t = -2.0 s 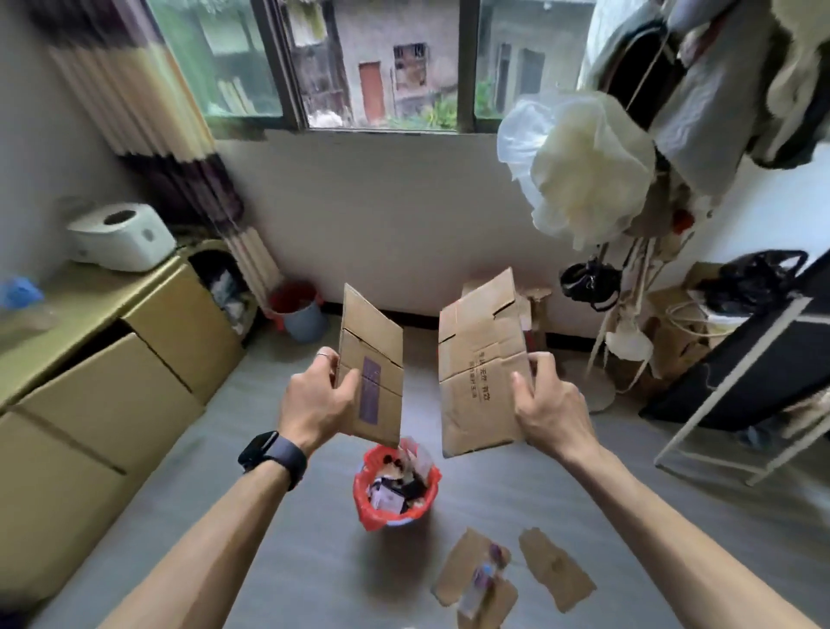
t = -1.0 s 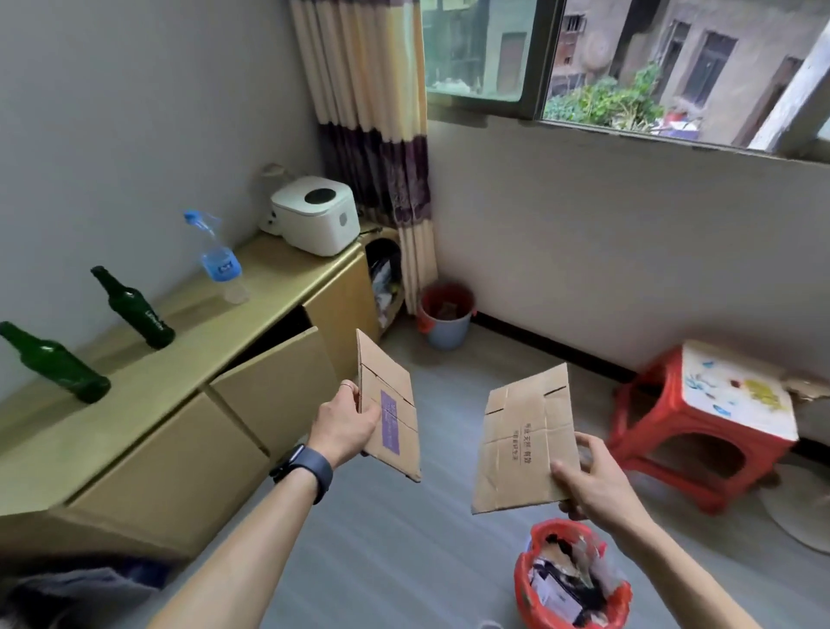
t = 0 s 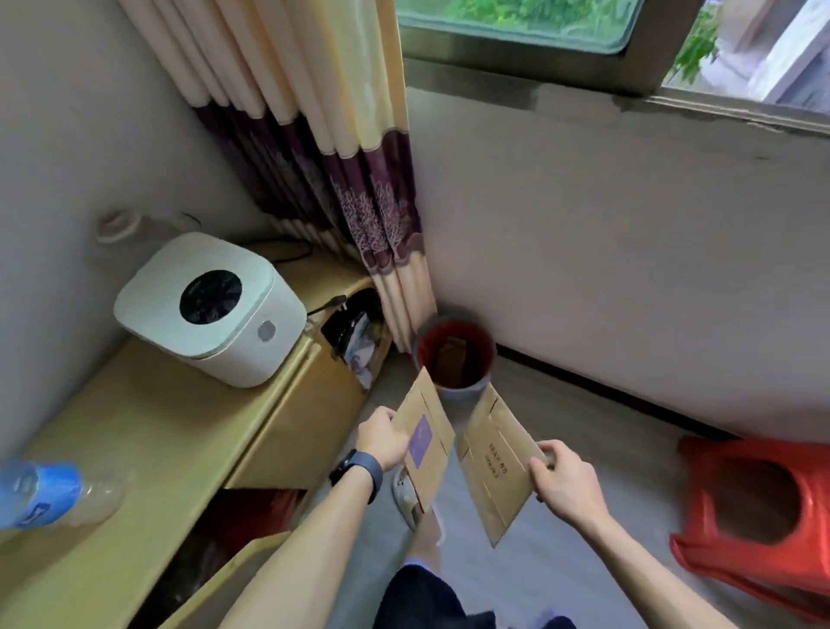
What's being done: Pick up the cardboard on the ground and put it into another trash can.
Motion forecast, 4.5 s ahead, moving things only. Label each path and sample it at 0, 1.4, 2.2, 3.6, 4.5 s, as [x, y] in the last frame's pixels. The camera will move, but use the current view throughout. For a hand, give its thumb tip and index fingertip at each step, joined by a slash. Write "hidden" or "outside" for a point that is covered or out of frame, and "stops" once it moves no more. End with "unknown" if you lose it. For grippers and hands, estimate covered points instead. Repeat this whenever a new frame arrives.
flattened cardboard box with purple label: [425, 436] [459, 360] [459, 360] hidden hidden
flattened cardboard box with black text: [498, 460] [466, 373] [466, 373] hidden hidden
blue-grey trash can with red liner: [454, 357] [457, 363] [484, 399] [481, 386] [481, 386]
left hand: [410, 430]/[406, 427] [430, 378]/[428, 364] [448, 405]/[449, 399] outside outside
right hand: [537, 463]/[531, 452] [485, 349]/[488, 355] [509, 389]/[510, 394] outside unknown

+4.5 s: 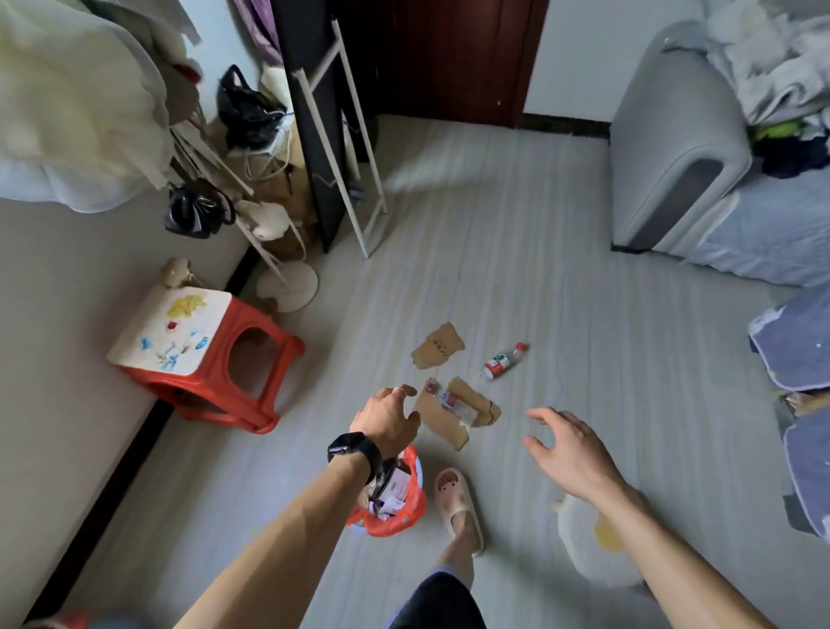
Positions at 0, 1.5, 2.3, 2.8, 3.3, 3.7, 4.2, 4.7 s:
plastic bottle with purple label: hidden [451, 390] [454, 409] [440, 355] [337, 493] outside outside outside
plastic bottle with red label: [503, 362] [503, 362] [495, 372] [499, 344] [399, 330] outside outside outside
left hand: [416, 412]/[413, 390] [466, 398]/[443, 404] [464, 416]/[448, 425] [453, 359]/[433, 375] [357, 492]/[337, 527] outside outside outside
right hand: [528, 440]/[528, 417] [514, 367]/[508, 362] [503, 377]/[501, 362] [489, 352]/[492, 342] [408, 355]/[397, 337] outside outside outside

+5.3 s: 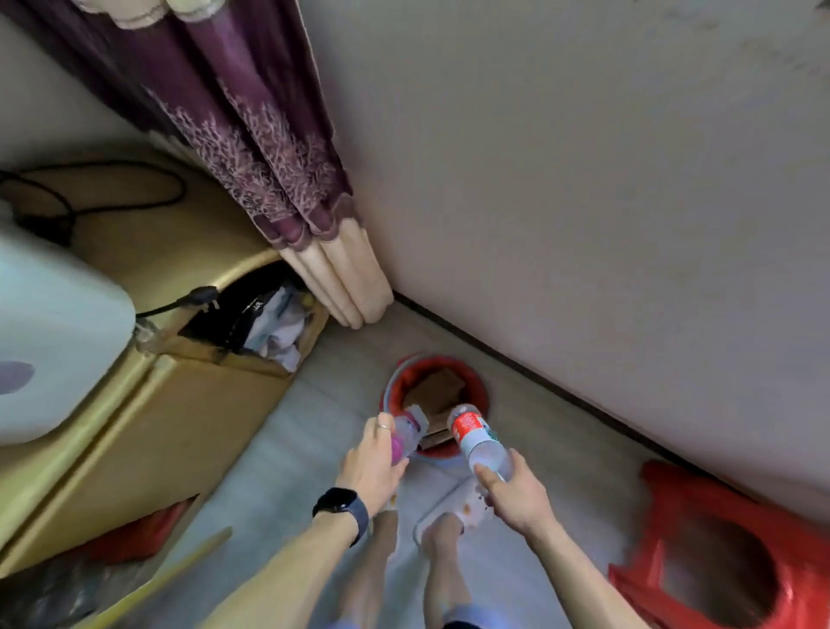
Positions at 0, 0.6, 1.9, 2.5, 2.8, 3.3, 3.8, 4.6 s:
plastic bottle with red label: [477, 441] [429, 419] stops
left hand: [406, 454]/[391, 428] [404, 456]/[406, 453] outside outside outside outside outside outside
right hand: [475, 464]/[495, 455] [445, 442]/[443, 441] unknown

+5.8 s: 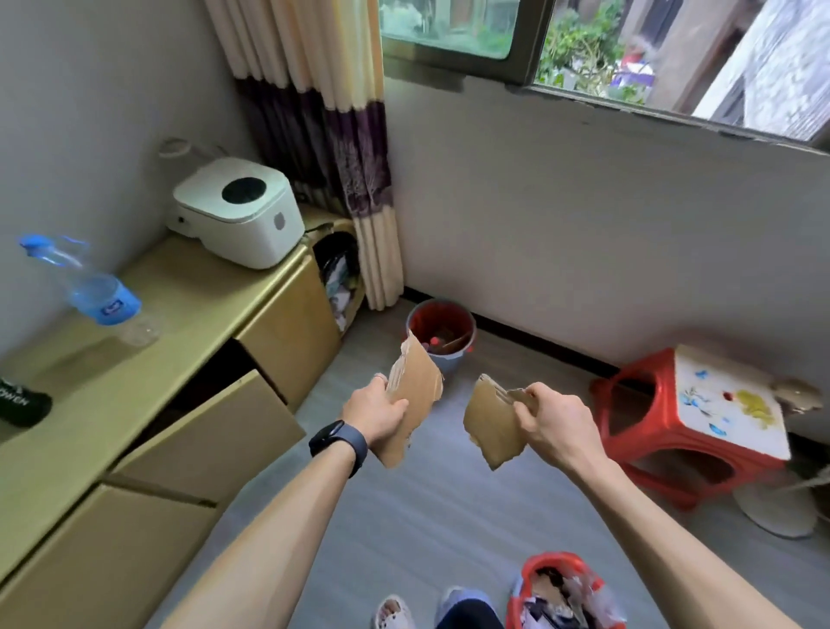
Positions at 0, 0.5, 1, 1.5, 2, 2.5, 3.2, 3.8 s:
larger plain torn cardboard piece: [411, 396] [416, 312] [421, 292] [448, 310] [435, 321] [435, 321] hidden hidden
smaller plain torn cardboard piece: [494, 420] [484, 320] [465, 285] [452, 298] [446, 296] hidden hidden hidden
left hand: [405, 399]/[387, 397] [413, 301]/[401, 300] [416, 290]/[414, 285] [439, 307]/[444, 302] [424, 307]/[430, 309] [480, 277]/[490, 280] [715, 490]/[726, 501] outside
right hand: [522, 401]/[525, 403] [502, 303]/[505, 310] [477, 295]/[477, 295] [460, 302]/[463, 307] [449, 311]/[453, 314] [505, 286]/[507, 287] [726, 599]/[730, 595] outside

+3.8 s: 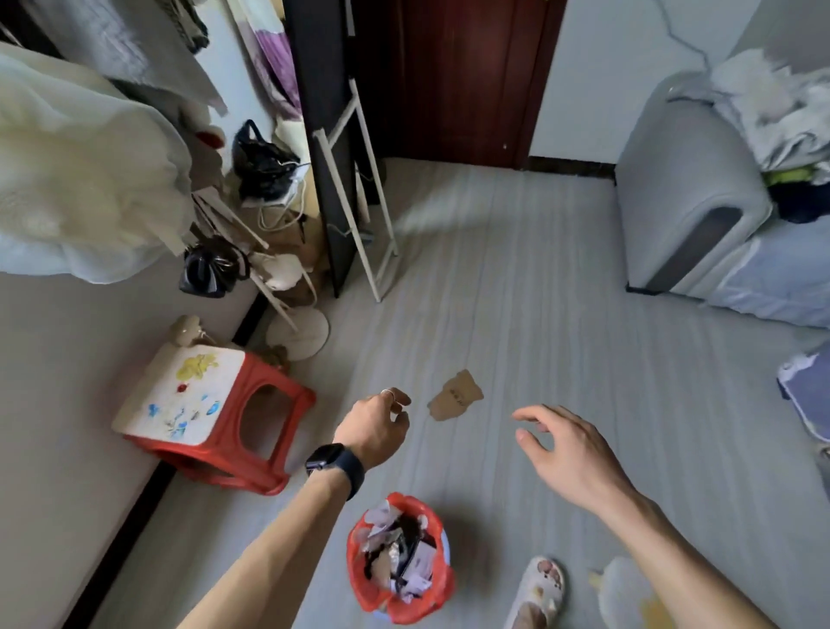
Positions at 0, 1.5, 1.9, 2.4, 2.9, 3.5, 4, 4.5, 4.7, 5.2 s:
torn cardboard piece with printed logo: [455, 396] [450, 394] [467, 409] [445, 406] [402, 342] [277, 447] outside outside outside outside
small cardboard scrap: [353, 442] [353, 442] [356, 432] [404, 423] [351, 346] [228, 599] outside outside outside outside
left hand: [402, 413]/[410, 403] [389, 432]/[377, 433] [371, 422]/[354, 428] [395, 413]/[396, 421] [340, 344]/[343, 349] [220, 619]/outside outside outside outside outside
right hand: [522, 437]/[517, 423] [438, 384]/[435, 372] [446, 407]/[436, 393] [433, 391]/[435, 388] [386, 302]/[391, 301] [278, 393]/[250, 385] outside outside outside outside

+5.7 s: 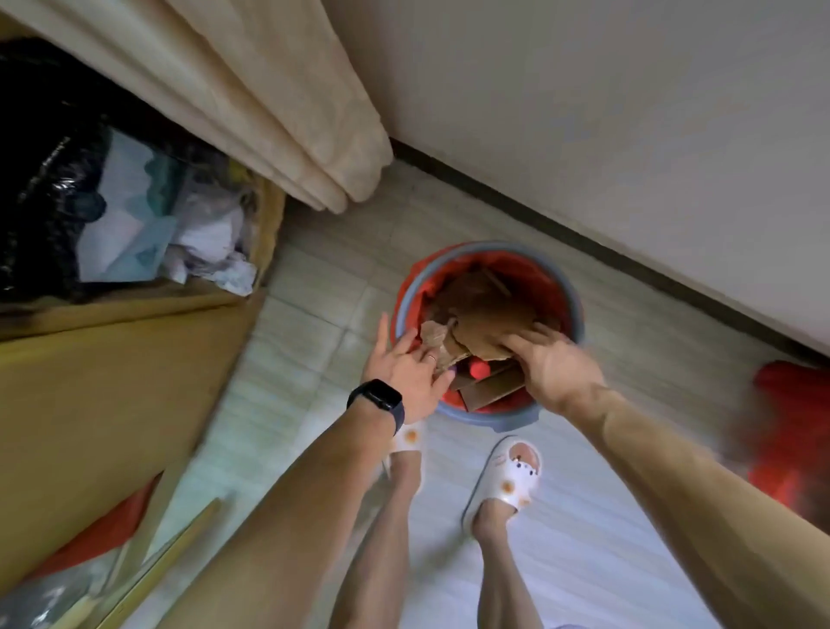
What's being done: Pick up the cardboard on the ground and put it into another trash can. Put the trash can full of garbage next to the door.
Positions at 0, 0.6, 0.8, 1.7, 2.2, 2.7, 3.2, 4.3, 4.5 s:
torn cardboard piece with printed logo: [493, 327] [486, 322] [476, 330] [476, 330] [476, 330] [476, 330] hidden hidden hidden
left hand: [445, 366]/[435, 343] [434, 371]/[445, 328] [430, 380]/[442, 339] [556, 595]/[548, 520] unknown
right hand: [524, 364]/[496, 338] [500, 378]/[489, 336] [505, 393]/[501, 341] outside/[703, 594] unknown

